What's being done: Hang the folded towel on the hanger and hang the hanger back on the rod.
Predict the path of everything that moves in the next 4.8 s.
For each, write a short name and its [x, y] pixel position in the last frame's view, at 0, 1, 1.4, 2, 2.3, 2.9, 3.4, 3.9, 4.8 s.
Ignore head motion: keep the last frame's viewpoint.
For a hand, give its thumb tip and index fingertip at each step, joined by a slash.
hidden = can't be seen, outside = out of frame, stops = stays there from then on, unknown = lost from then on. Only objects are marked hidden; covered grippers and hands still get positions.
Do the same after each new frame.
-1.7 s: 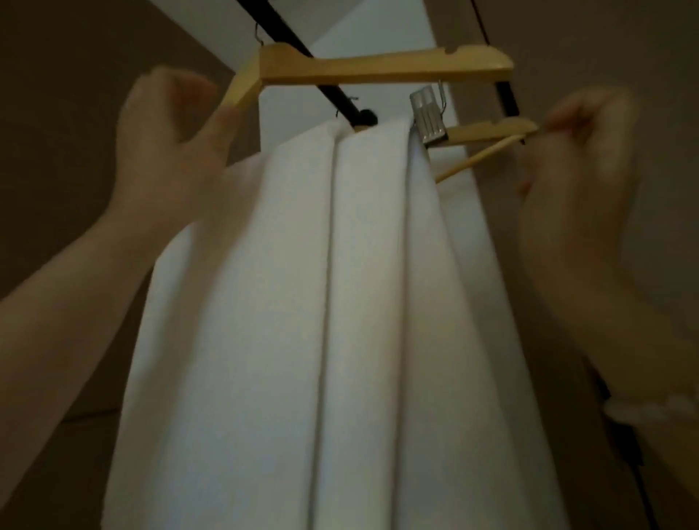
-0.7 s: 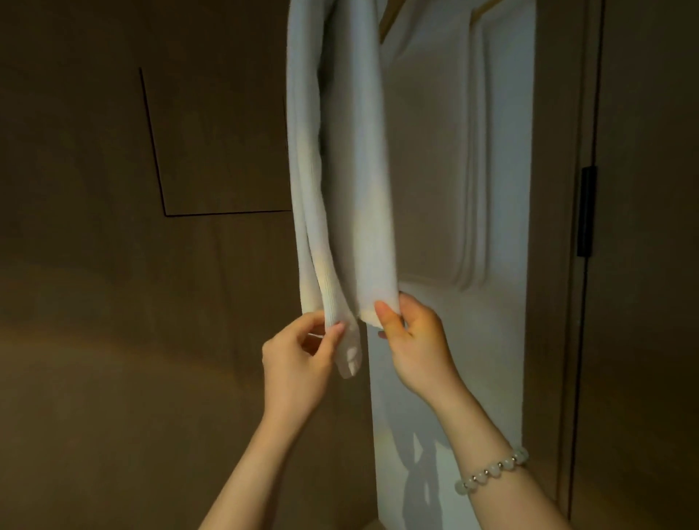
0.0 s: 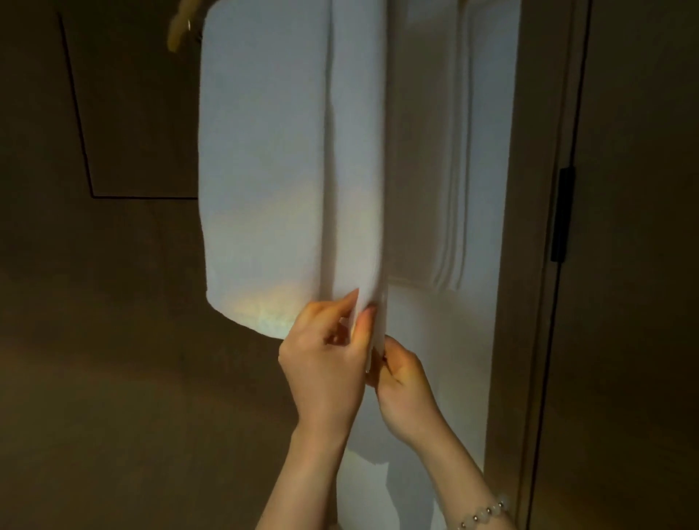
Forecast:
folded white towel: [295, 169] [335, 161] [330, 157] [329, 158] [316, 161] [308, 168] [303, 168] [313, 170] [299, 168]
left hand: [371, 302]/[360, 287] [269, 338]/[272, 334] [227, 289]/[252, 283] [204, 271]/[219, 250] [207, 276]/[210, 252] [210, 299]/[184, 235] [218, 288]/[196, 256] [197, 288]/[208, 308] [191, 296]/[195, 297]
right hand: [359, 350]/[342, 335] [410, 332]/[408, 295] [376, 306]/[396, 298] [403, 324]/[392, 310] [388, 322]/[381, 304] [359, 332]/[362, 306] [330, 326]/[360, 311] [356, 314]/[365, 311] [340, 311]/[352, 315]

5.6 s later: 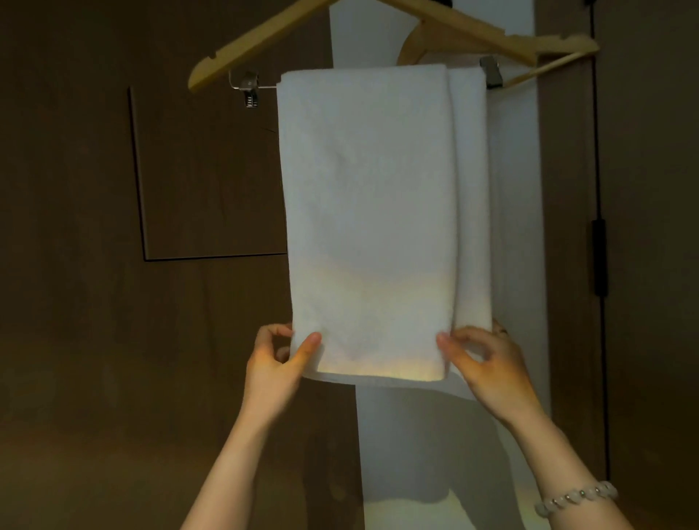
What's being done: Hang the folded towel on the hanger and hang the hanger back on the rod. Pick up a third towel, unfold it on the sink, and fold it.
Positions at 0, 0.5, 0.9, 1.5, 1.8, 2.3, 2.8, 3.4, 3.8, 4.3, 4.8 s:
wooden hanger with metal clips: [393, 5] [393, 5] [393, 5] [393, 5] [393, 5] [393, 5] outside [392, 14] hidden hidden hidden
folded white towel: [384, 224] [379, 233] [389, 248] [381, 248] [383, 250] [352, 243] [379, 223] [409, 238] [383, 341] hidden hidden
left hand: [316, 332]/[298, 331] [311, 344]/[286, 369] [265, 212]/[266, 226] [293, 74]/[278, 89] [300, 84]/[274, 94] [274, 85]/[248, 100] [290, 102]/[254, 111] [338, 139]/[332, 144] [307, 366]/[297, 362] outside outside
right hand: [429, 330]/[437, 342] [432, 359]/[439, 370] [455, 226]/[486, 212] [411, 75]/[409, 69] [442, 105]/[441, 90] [432, 98]/[430, 93] [500, 19]/outside [514, 48]/[532, 14] [378, 375]/[388, 334] outside outside

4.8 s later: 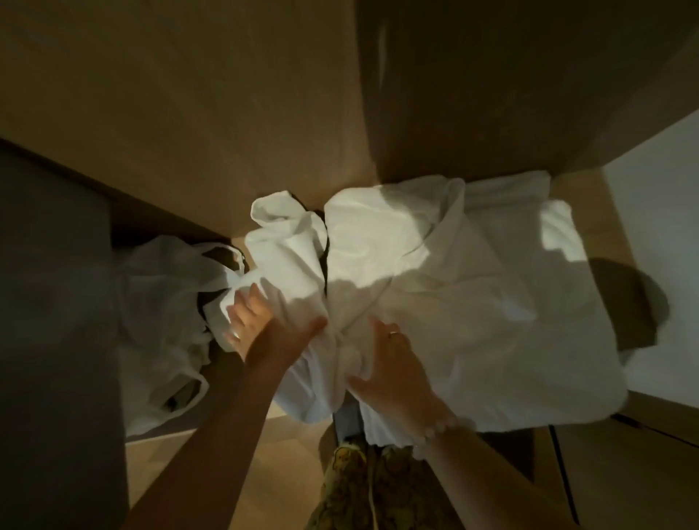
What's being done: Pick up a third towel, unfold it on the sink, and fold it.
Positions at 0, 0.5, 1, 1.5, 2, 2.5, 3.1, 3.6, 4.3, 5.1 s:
left hand: [328, 319]/[252, 288] [326, 332]/[299, 326] [123, 274]/[63, 233] unknown
right hand: [343, 367]/[370, 305] [322, 357]/[321, 346] [135, 361]/[175, 339] unknown

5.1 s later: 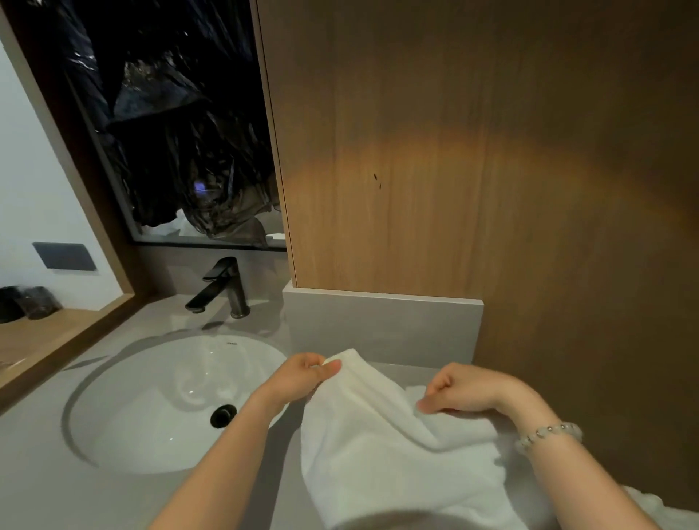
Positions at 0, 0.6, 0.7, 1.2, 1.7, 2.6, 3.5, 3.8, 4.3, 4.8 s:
loose white towel: [404, 459] [391, 462] [387, 462] [386, 450] [377, 452] [368, 454] [362, 448] [375, 445] [370, 446] [369, 442]
left hand: [339, 360]/[327, 380] [313, 435]/[296, 448] [314, 429]/[303, 439] [336, 399]/[341, 398] [344, 365]/[346, 372] [330, 368]/[333, 376] [259, 377]/[265, 380] [281, 377]/[284, 380] [264, 373]/[259, 388] [267, 390]/[260, 405]
right hand: [413, 405]/[442, 409] [364, 396]/[371, 396] [362, 396]/[370, 388] [358, 388]/[337, 373] [365, 368]/[358, 366] [335, 359]/[335, 353] [406, 399]/[435, 408] [429, 374]/[445, 377] [443, 405]/[464, 423] [501, 400]/[521, 408]

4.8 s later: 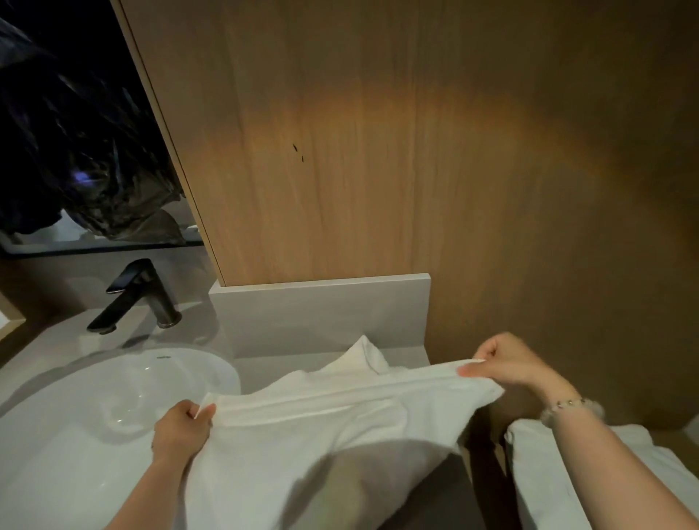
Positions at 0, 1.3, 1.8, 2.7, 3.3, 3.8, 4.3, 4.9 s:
loose white towel: [328, 443] [317, 459] [323, 425] [294, 353] [356, 308] [312, 489] [298, 493] [274, 430]
left hand: [208, 407]/[201, 425] [314, 371]/[289, 400] [258, 425]/[225, 394] [282, 258]/[262, 266] [206, 231]/[202, 232] outside [114, 478]/[94, 490] [228, 389]/[222, 393]
right hand: [455, 373]/[474, 377] [380, 399]/[430, 402] [452, 310]/[450, 319] [298, 276]/[298, 260] [430, 235]/[424, 222] [231, 506]/[285, 500] [266, 526]/[247, 449] [238, 365]/[250, 364]

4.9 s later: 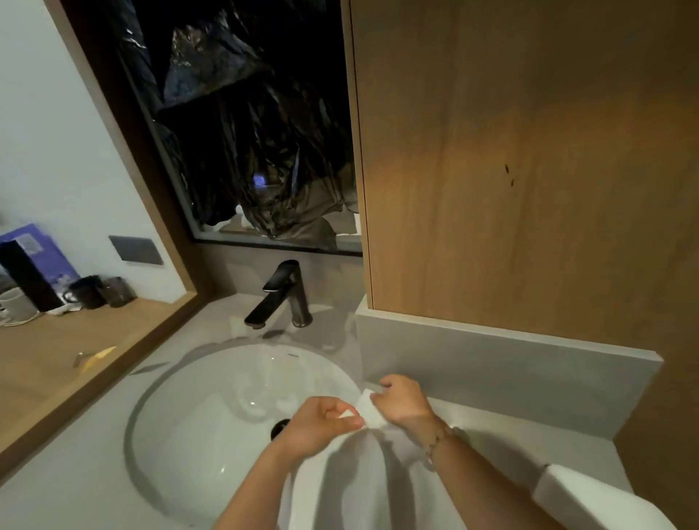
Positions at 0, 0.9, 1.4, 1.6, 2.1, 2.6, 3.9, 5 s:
loose white towel: [404, 486] [395, 464] [402, 467] [407, 482] [403, 506] outside outside [418, 518]
left hand: [362, 424]/[357, 427] [360, 370]/[358, 369] [370, 355]/[348, 382] [357, 396]/[329, 417] [297, 427]/[292, 451] [314, 392]/[310, 385] [306, 375]/[307, 387] [320, 381]/[309, 377]
right hand: [368, 392]/[378, 392] [356, 376]/[357, 379] [365, 367]/[370, 373] [376, 355]/[374, 361] [368, 338]/[377, 339] [310, 393]/[319, 408] [393, 407]/[404, 423] [332, 369]/[326, 381]

